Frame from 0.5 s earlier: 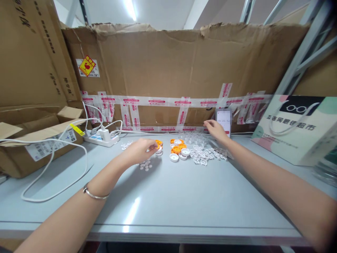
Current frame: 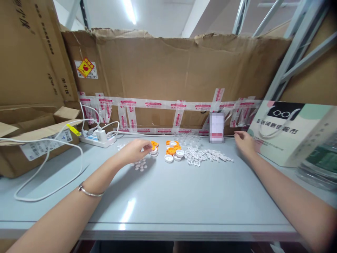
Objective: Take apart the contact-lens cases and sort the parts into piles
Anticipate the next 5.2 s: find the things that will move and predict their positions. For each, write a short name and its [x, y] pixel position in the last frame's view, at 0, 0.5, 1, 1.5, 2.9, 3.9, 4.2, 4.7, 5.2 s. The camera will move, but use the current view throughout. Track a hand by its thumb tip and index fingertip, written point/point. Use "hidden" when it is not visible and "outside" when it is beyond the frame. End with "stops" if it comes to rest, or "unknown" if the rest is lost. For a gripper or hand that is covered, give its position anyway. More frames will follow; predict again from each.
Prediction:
small clear plastic lens-case piece: hidden hidden [226, 155] [230, 152] [171, 170] [173, 169] stops
left hand: [151, 150]/[152, 151] [151, 150]/[152, 152] [153, 152]/[153, 154] [167, 153]/[168, 154] [143, 149]/[144, 151] [122, 147]/[123, 148] [126, 143]/[126, 145] [133, 140]/[132, 141] [174, 171]/[177, 164]
right hand: [234, 135]/[232, 133] [226, 139]/[226, 140] [229, 163]/[229, 157] [232, 156]/[232, 153] [174, 169]/[168, 166] [175, 171]/[173, 168] [176, 173]/[172, 164] [194, 156]/[195, 156] [194, 148]/[197, 154]

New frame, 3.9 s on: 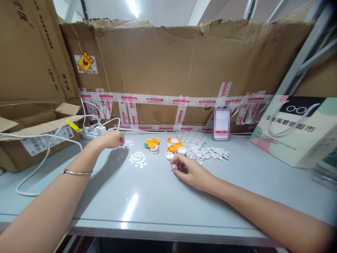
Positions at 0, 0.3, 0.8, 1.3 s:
left hand: [121, 143]/[123, 145] [125, 140]/[125, 142] [132, 136]/[131, 138] [174, 170]/[177, 162]
right hand: [175, 170]/[173, 167] [176, 172]/[172, 163] [196, 155]/[198, 154] [197, 146]/[200, 152]

